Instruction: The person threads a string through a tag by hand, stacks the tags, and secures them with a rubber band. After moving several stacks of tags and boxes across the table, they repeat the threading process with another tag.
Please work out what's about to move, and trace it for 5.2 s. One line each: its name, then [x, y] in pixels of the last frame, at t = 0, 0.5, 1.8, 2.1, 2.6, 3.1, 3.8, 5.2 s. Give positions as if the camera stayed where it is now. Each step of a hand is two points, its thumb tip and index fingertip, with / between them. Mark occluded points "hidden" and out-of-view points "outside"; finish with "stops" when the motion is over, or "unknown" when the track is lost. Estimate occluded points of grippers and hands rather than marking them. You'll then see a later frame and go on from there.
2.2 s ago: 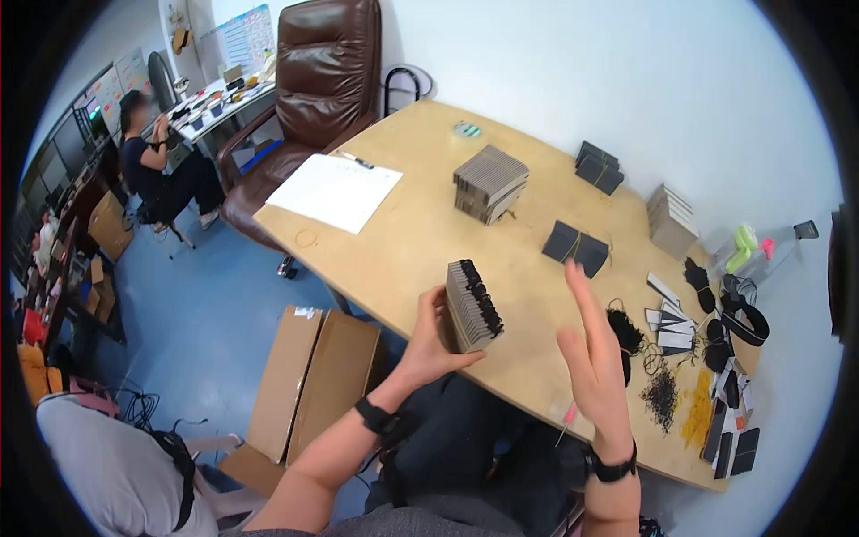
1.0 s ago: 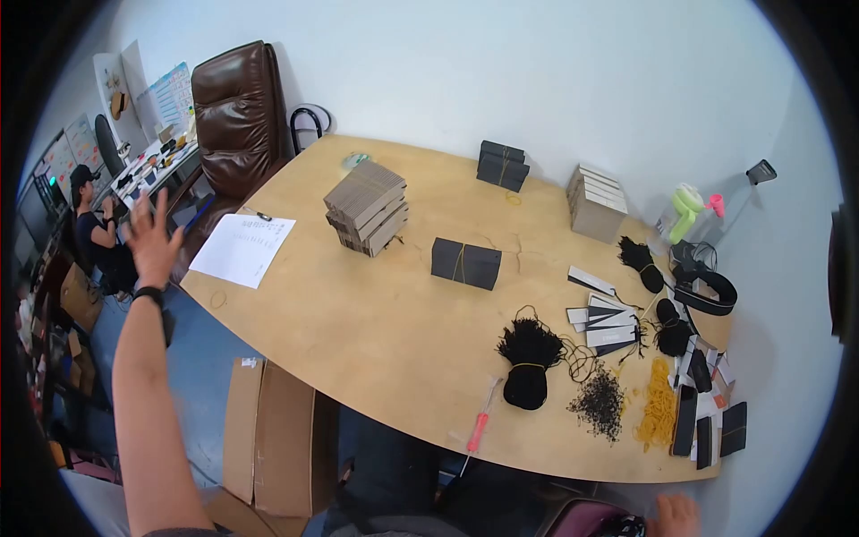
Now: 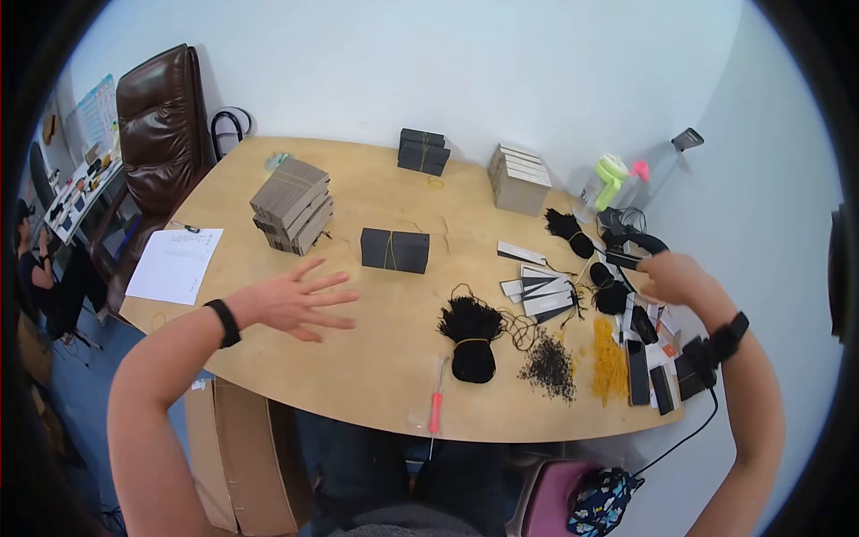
stack of black tags: [395, 250] [395, 250] [387, 304] stops
stack of black tags: [423, 158] [423, 158] [413, 158] [400, 190] [387, 271] stops
stack of grey-white tags: [521, 187] [521, 187] [521, 187] [521, 187] [521, 187] [521, 187] [520, 184] [457, 235]
stack of grey-white tags: hidden hidden hidden hidden hidden hidden [516, 202] [455, 261]
yellow rubber band: [389, 248] [391, 250] [382, 301] [382, 301] [382, 301] [382, 301] [382, 301] [384, 310]
left hand: [316, 342]/[351, 328] [376, 258]/[387, 218] [352, 337]/[344, 271] [348, 335]/[346, 274] [352, 339]/[342, 270] [352, 340]/[343, 270] [351, 334]/[345, 272] [353, 351]/[350, 300]
right hand: [645, 290]/[644, 275] [521, 215]/[521, 204] [426, 172]/[430, 154] [418, 193]/[416, 185] [471, 209]/[469, 187] [531, 196]/[531, 172] [538, 194]/[530, 172] [406, 324]/[402, 289]

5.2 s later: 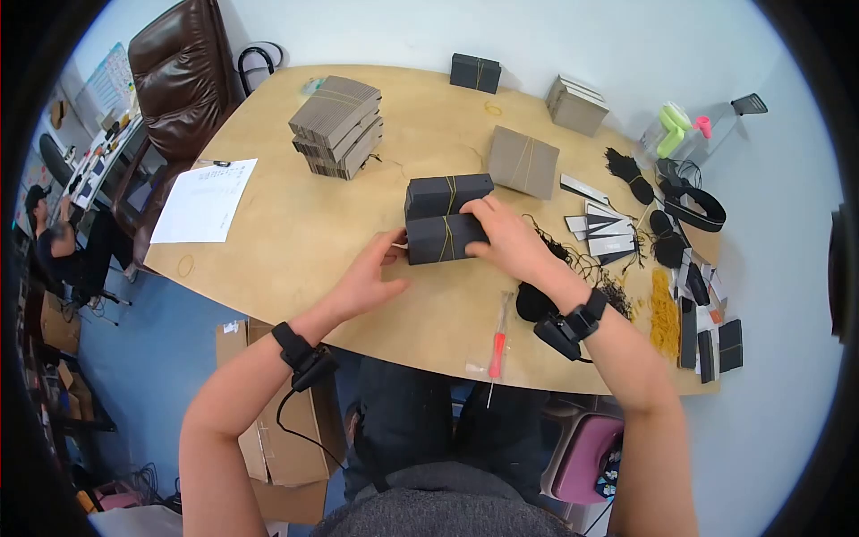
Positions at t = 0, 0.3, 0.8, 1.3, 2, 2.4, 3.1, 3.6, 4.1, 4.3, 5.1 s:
stack of black tags: [446, 238] [434, 281] [463, 331] [474, 405] [328, 418] [398, 368] [432, 320] [431, 316] [430, 321] [443, 349] [442, 332]
yellow rubber band: [447, 238] [432, 280] [464, 342] [469, 425] hidden hidden hidden hidden hidden hidden hidden
left hand: [410, 284]/[406, 226] [419, 279]/[411, 238] [447, 348]/[464, 346] [467, 448]/[463, 385] [336, 473]/[330, 413] [410, 419]/[382, 345] [428, 364]/[411, 290] [422, 350]/[405, 281] [421, 355]/[405, 289] [425, 376]/[423, 314] [400, 353]/[410, 297]
right hand: [471, 255]/[468, 215] [465, 281]/[458, 252] [490, 357]/[505, 342] [487, 444]/[498, 440] [744, 457]/[753, 454] [655, 389]/[657, 379] [656, 424]/[655, 414] [640, 429]/[642, 420] [582, 445]/[584, 431] [527, 405]/[533, 353] [475, 346]/[482, 289]

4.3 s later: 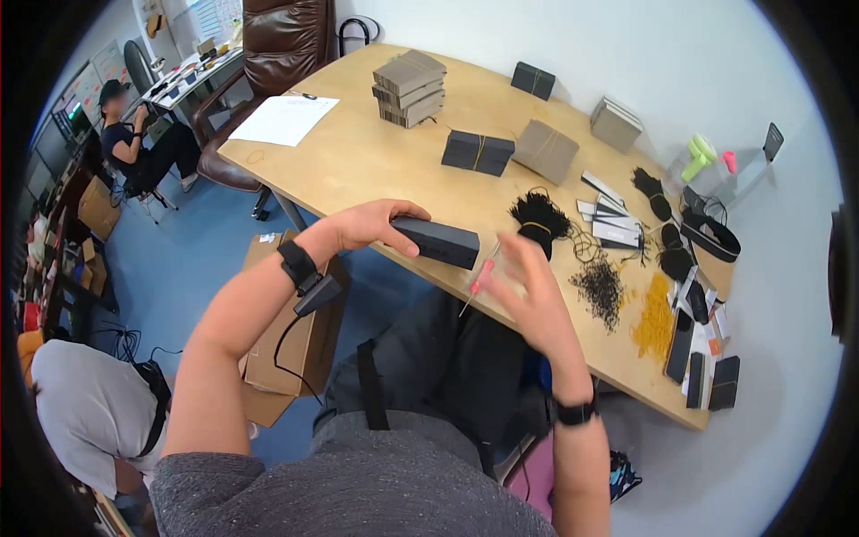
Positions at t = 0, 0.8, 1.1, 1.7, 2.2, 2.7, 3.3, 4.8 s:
stack of grey-white tags: [546, 148] [546, 148] [546, 148] [545, 146] [543, 162] [543, 144] [519, 162] [455, 186]
left hand: [414, 252]/[430, 215] [402, 242]/[424, 201] [402, 240]/[418, 206] [422, 152]/[437, 114] [460, 142]/[470, 110] [507, 129]/[515, 117] [488, 152]/[508, 146] [439, 164]/[447, 172]
right hand: [486, 277]/[502, 239] [460, 235]/[481, 208] [471, 268]/[481, 218] [556, 158]/[560, 135] [551, 174]/[563, 144] [560, 142]/[549, 108] [530, 188]/[536, 184] [480, 159]/[478, 180]

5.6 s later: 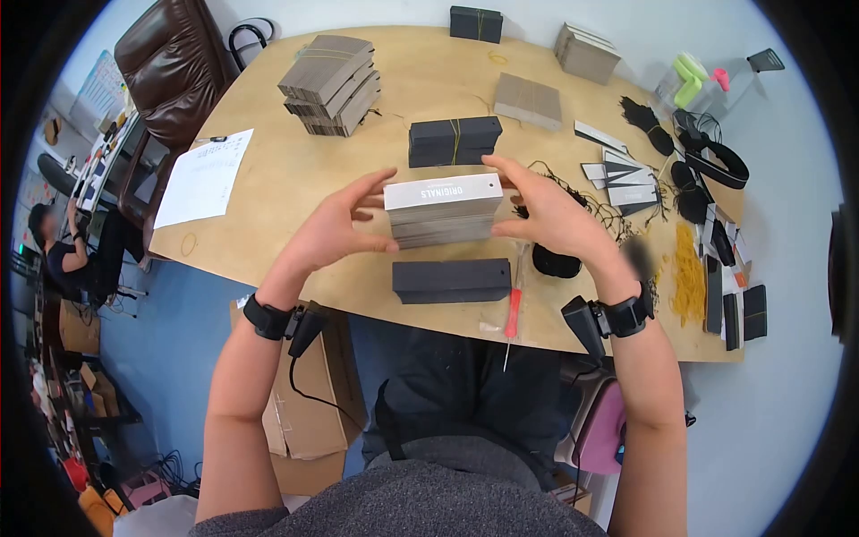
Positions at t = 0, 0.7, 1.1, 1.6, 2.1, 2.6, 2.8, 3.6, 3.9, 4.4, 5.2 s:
black string: hidden hidden hidden [585, 260] [551, 350] [535, 371] [531, 393] [516, 419] [533, 399] [546, 363] [540, 346]
left hand: [395, 247]/[397, 179] [384, 265]/[378, 220] [392, 332]/[400, 284] [408, 383]/[419, 371] [542, 332]/[563, 335] [534, 377]/[548, 383] [530, 399]/[539, 408] [515, 429]/[519, 425] [522, 399]/[529, 397] [535, 366]/[535, 361] [532, 349]/[533, 346]
right hand: [497, 228]/[490, 168] [511, 235]/[498, 206] [513, 293]/[499, 259] [579, 258]/[587, 252] [541, 394]/[555, 388] [572, 385]/[577, 372] [559, 375]/[554, 365] [527, 419]/[533, 416] [551, 397]/[557, 391] [561, 367]/[570, 358] [622, 292]/[626, 293]

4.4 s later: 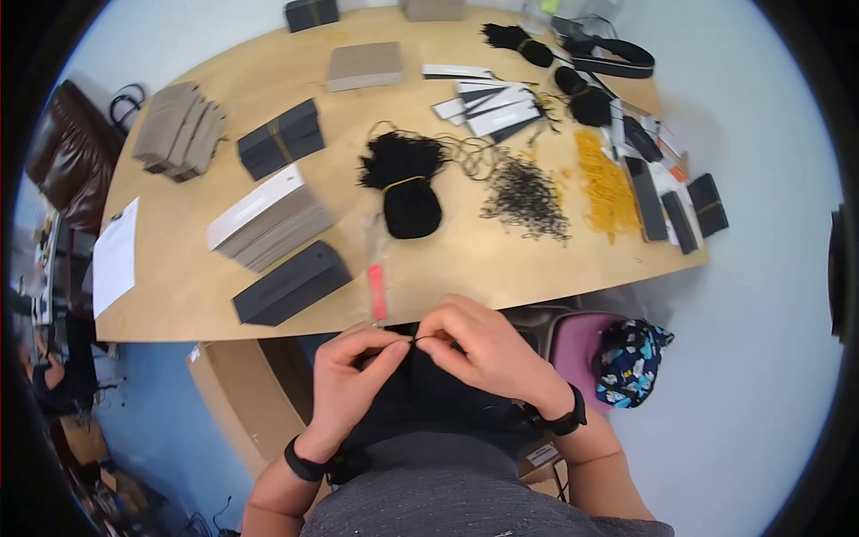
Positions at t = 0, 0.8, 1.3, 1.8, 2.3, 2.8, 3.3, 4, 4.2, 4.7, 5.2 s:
black string: [412, 341] [402, 323] [386, 327] [387, 332] [387, 340] [385, 341] [360, 342] [376, 362] [373, 367] [379, 360] [375, 353]
small black safety pin: hidden hidden [391, 324] [393, 327] [392, 341] hidden hidden hidden hidden hidden hidden
left hand: [403, 348]/[403, 341] [393, 330]/[394, 326] [372, 331]/[377, 326] [375, 338]/[383, 331] [373, 345]/[380, 338] [374, 345]/[383, 339] [337, 356]/[353, 345] [362, 364]/[374, 357] [369, 370]/[379, 365] [373, 362]/[367, 354] [369, 353]/[373, 349]
right hand: [429, 342]/[435, 330] [511, 228]/[517, 228] [399, 323]/[402, 344] [404, 327]/[405, 347] [399, 343]/[397, 358] [400, 352]/[399, 337] [385, 348]/[385, 346] [391, 372]/[386, 356] [393, 370]/[378, 357] [396, 362]/[387, 354] [387, 362]/[384, 352]

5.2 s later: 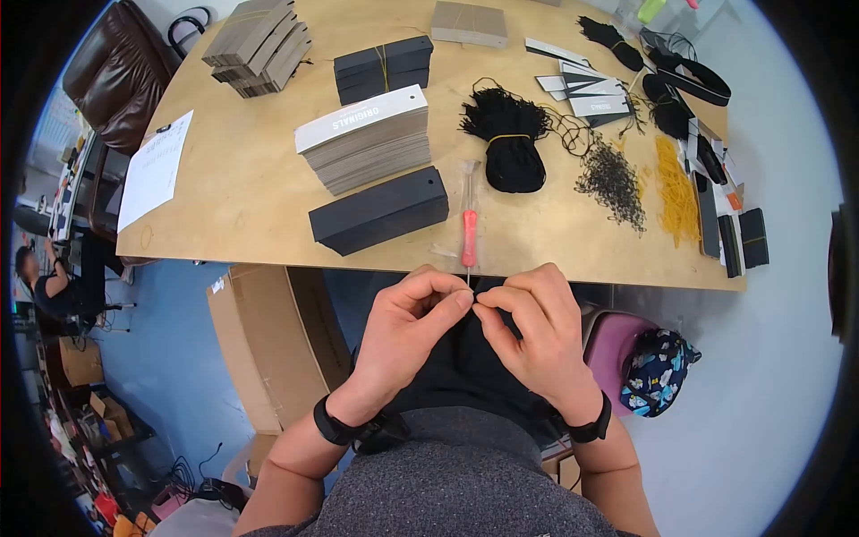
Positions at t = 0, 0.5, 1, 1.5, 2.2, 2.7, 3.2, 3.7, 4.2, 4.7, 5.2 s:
black string: [475, 297] [486, 306] [504, 313] [479, 327] [476, 273] [478, 315] [480, 328] [513, 329] [473, 311] [471, 317] [473, 332]
white printed tag: hidden hidden hidden hidden [377, 106] [385, 143] [396, 176] [451, 309] [454, 294] [457, 295] [454, 329]
left hand: [468, 296]/[471, 293] [471, 308]/[482, 305] [453, 327]/[467, 314] [441, 311]/[454, 295] [397, 126]/[398, 85] [381, 163]/[381, 117] [388, 200]/[386, 163] [443, 330]/[447, 292] [457, 312]/[457, 279] [453, 304]/[457, 289] [448, 330]/[459, 320]
right hand: [483, 309]/[491, 295] [500, 312]/[508, 302] [536, 313]/[546, 307] [491, 325]/[487, 331] [487, 295]/[479, 298] [487, 329]/[485, 331] [487, 341]/[485, 341] [518, 337]/[515, 338] [481, 320]/[484, 321] [480, 327]/[480, 329] [484, 331]/[471, 347]

